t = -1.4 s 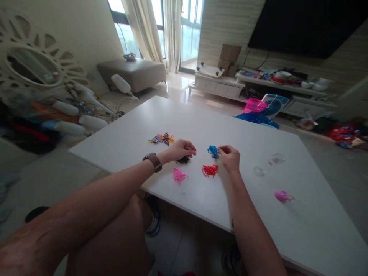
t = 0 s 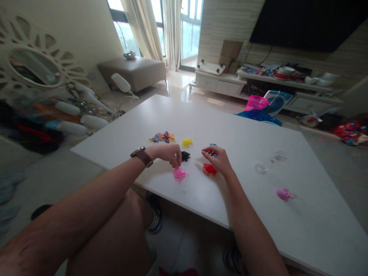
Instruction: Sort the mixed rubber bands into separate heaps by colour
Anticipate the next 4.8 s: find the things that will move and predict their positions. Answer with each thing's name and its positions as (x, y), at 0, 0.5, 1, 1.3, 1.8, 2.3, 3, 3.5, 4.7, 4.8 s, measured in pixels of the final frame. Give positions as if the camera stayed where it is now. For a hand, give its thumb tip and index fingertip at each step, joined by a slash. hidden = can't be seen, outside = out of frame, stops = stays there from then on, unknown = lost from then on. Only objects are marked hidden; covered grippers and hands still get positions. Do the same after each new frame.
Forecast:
red rubber band: hidden (194, 157) (204, 156) (210, 164) hidden hidden hidden hidden hidden hidden
left hand: (177, 169)/(179, 167) (187, 165)/(192, 157) (191, 158)/(193, 151) (175, 137)/(174, 136) (163, 144)/(167, 141) (166, 142)/(167, 141) (170, 140)/(169, 138) (170, 141)/(171, 141) (204, 154)/(201, 153) (205, 153)/(201, 151)
right hand: (202, 152)/(202, 153) (194, 159)/(193, 156) (205, 158)/(203, 158) (212, 164)/(209, 166) (213, 160)/(209, 161) (207, 158)/(205, 159) (205, 158)/(205, 159) (205, 158)/(205, 159) (200, 154)/(201, 155) (202, 153)/(203, 154)

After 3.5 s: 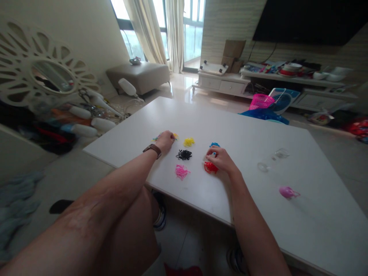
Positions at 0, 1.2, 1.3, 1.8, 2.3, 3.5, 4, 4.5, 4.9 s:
yellow rubber band: hidden (202, 151) (204, 150) (204, 149) (204, 149) (198, 143) (187, 138) hidden hidden
left hand: (173, 141)/(174, 141) (206, 152)/(203, 151) (206, 151)/(203, 150) (204, 149)/(203, 150) (204, 149)/(203, 149) (198, 143)/(197, 144) (189, 136)/(186, 139) (200, 137)/(202, 147) (204, 149)/(204, 151)
right hand: (207, 156)/(207, 158) (202, 152)/(203, 153) (204, 151)/(205, 152) (206, 149)/(208, 151) (205, 150)/(207, 153) (209, 145)/(210, 147) (213, 145)/(213, 147) (202, 150)/(201, 150) (199, 156)/(199, 156)

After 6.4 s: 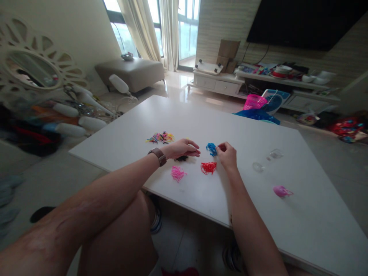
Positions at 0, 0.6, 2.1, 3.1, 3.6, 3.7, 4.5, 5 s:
yellow rubber band: (195, 152) (200, 151) (186, 144) hidden hidden hidden hidden hidden
left hand: (199, 150)/(199, 149) (200, 150)/(200, 150) (187, 150)/(186, 145) (153, 141)/(153, 136) (158, 144)/(157, 141) (158, 142)/(157, 140) (157, 138)/(154, 136) (158, 139)/(155, 137)
right hand: (216, 146)/(218, 148) (203, 151)/(203, 153) (203, 149)/(203, 146) (206, 149)/(202, 150) (240, 177)/(235, 181) (240, 180)/(236, 183) (237, 187)/(232, 191) (237, 189)/(232, 193)

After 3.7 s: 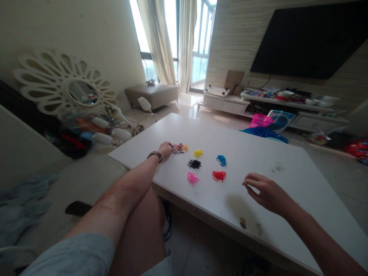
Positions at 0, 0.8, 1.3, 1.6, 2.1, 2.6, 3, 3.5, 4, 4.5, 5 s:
right hand: (247, 186)/(243, 189) (244, 192)/(240, 195) (244, 194)/(240, 198) (244, 195)/(240, 199) (243, 198)/(241, 202) (244, 199)/(242, 204) (243, 200)/(242, 204) (242, 201)/(242, 206) (243, 203)/(244, 208) stops

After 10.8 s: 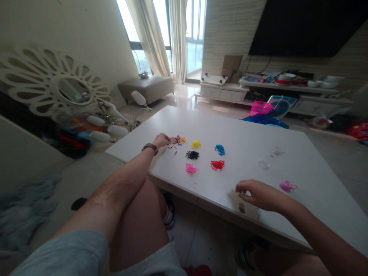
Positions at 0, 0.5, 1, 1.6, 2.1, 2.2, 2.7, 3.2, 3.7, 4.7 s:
blue rubber band: hidden hidden hidden hidden hidden hidden (198, 151) (201, 153) (202, 152) (224, 149)
left hand: (171, 144)/(171, 143) (172, 144)/(171, 143) (175, 144)/(172, 144) (177, 142)/(176, 142) (198, 151)/(197, 151) (201, 153)/(201, 152) (200, 152)/(201, 151) (195, 150)/(197, 153) (200, 151)/(197, 154) (198, 147)/(200, 150)
right hand: (240, 195)/(240, 198) (240, 196)/(240, 198) (241, 197)/(239, 199) (240, 197)/(239, 199) (227, 170)/(226, 173) (217, 161)/(217, 163) (199, 153)/(199, 153) (204, 153)/(204, 156) (206, 151)/(206, 154) (224, 149)/(224, 148)

